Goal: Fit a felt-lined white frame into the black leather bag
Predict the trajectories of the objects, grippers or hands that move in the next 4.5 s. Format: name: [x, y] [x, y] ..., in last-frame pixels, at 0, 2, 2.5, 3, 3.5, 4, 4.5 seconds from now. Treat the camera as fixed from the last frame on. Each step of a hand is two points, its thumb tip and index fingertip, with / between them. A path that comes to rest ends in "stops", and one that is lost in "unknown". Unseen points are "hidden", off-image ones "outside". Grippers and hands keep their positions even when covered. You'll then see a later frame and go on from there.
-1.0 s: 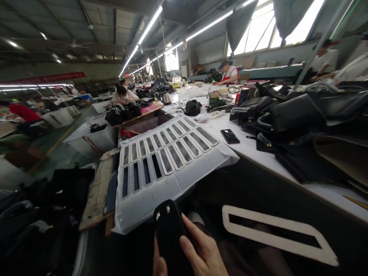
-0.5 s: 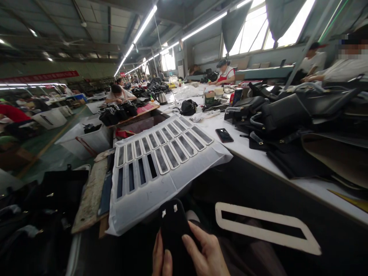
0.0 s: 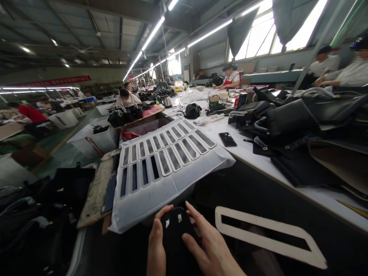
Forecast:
black leather bag: [177, 245] [189, 244] [193, 248] [184, 248] [183, 246] [180, 246] [177, 247]
felt-lined white frame: hidden [180, 244] [184, 251] [181, 226] hidden hidden hidden
left hand: [158, 217]/[169, 209] [167, 221]/[174, 235] [173, 223]/[176, 235] [154, 224]/[174, 226] [164, 218]/[170, 213] [159, 220]/[170, 217] [154, 221]/[170, 219]

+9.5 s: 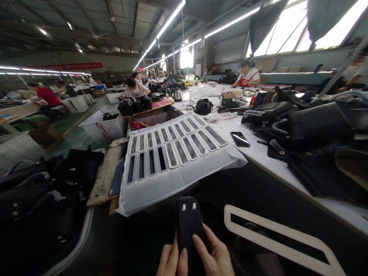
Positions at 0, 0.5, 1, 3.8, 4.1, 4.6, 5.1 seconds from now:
black leather bag: [190, 238] [193, 236] [197, 235] [206, 248] [204, 242] [205, 239] [202, 237]

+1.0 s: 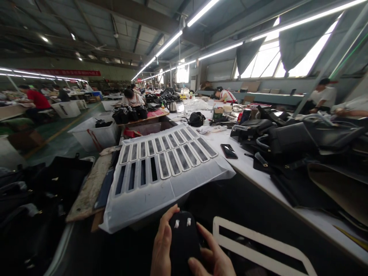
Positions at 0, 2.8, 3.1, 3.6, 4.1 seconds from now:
black leather bag: [185, 247] [193, 259] [191, 253] [193, 250] [189, 249]
left hand: [165, 223]/[174, 209] [180, 224]/[193, 221] [162, 223]/[182, 207] [189, 239]/[180, 212] [183, 234]/[177, 212]

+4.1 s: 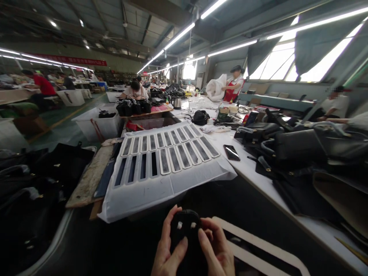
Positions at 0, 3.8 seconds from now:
right hand: [203, 228]/[202, 222] outside

